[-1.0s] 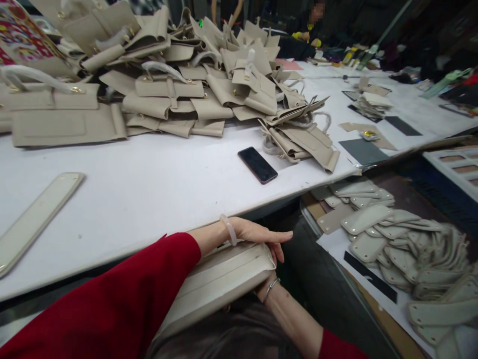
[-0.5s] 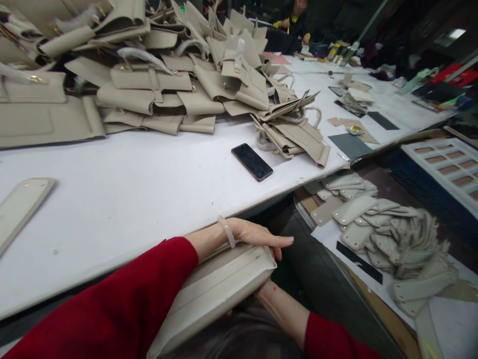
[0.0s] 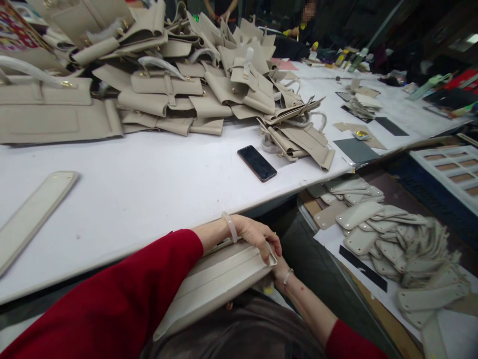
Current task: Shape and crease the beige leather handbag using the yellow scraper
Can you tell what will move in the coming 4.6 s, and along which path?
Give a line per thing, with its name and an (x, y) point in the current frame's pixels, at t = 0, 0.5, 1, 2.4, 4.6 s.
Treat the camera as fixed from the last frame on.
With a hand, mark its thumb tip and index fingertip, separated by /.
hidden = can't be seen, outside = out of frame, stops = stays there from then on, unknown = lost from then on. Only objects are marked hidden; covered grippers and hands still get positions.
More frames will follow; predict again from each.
beige leather handbag: (213, 286) (216, 287) (217, 287) (212, 289) (226, 287)
yellow scraper: hidden (313, 288) (320, 299) (282, 282) (264, 230)
left hand: (268, 266)/(280, 260) (273, 268)/(283, 254) (275, 264)/(285, 252) (273, 257)/(281, 237) (261, 241)/(253, 254)
right hand: (259, 260)/(259, 258) (301, 295)/(297, 280) (312, 302)/(315, 316) (274, 264)/(275, 283) (256, 232)/(256, 241)

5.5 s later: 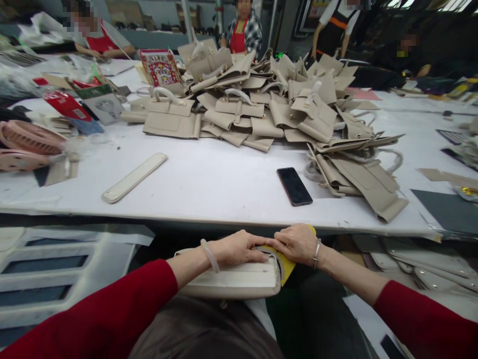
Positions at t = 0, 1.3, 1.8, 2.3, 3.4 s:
beige leather handbag: (228, 278) (212, 262) (216, 272) (221, 283) (224, 279)
yellow scraper: (290, 259) (277, 262) hidden hidden (285, 278)
left hand: (268, 260)/(276, 245) (266, 262)/(265, 261) (262, 273)/(265, 266) (266, 272)/(269, 266) (275, 260)/(280, 262)
right hand: (269, 241)/(282, 246) (271, 252)/(272, 254) unknown

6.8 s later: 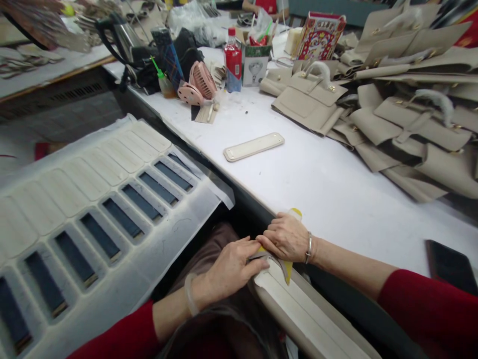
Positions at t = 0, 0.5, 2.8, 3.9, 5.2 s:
beige leather handbag: (308, 314) (314, 323) (313, 319) (328, 335) (319, 328)
yellow scraper: (285, 249) (291, 262) (240, 311) (264, 318) (377, 248)
left hand: (270, 264)/(269, 263) (270, 267)/(269, 266) (256, 248)/(255, 265) (307, 266)/(294, 271) (262, 278)/(273, 252)
right hand: (258, 239)/(272, 244) (264, 246)/(277, 254) (253, 288)/(241, 282) (268, 291)/(243, 299) (372, 250)/(378, 240)

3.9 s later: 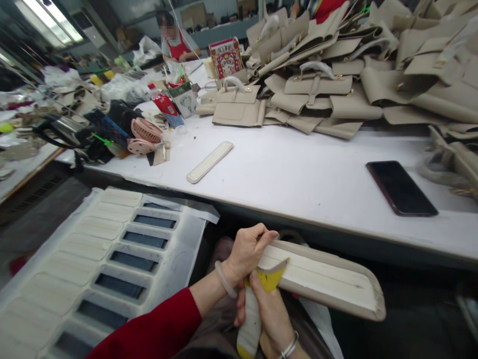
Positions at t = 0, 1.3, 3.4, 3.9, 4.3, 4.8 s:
beige leather handbag: (321, 279) (315, 276) hidden hidden hidden (302, 257)
yellow scraper: (260, 294) (331, 189) stops
beige oblong base panel with studs: (211, 162) (211, 162) (211, 162) (212, 164) (212, 186) (295, 311)
left hand: (275, 232)/(272, 242) (246, 262)/(250, 236) (233, 235)/(221, 202) (202, 201)/(196, 181) (184, 199)/(186, 201) (234, 286)/(239, 284)
right hand: (253, 270)/(240, 289) (325, 193)/(329, 183) unknown

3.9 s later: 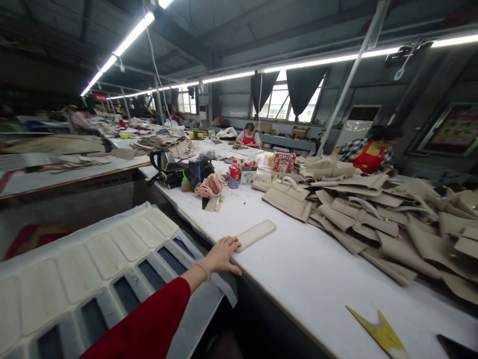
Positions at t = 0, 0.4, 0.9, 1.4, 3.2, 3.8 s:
beige oblong base panel with studs: (254, 235) (254, 262) outside outside outside outside
left hand: (240, 273)/(242, 248) (242, 269)/(241, 272) outside outside outside outside

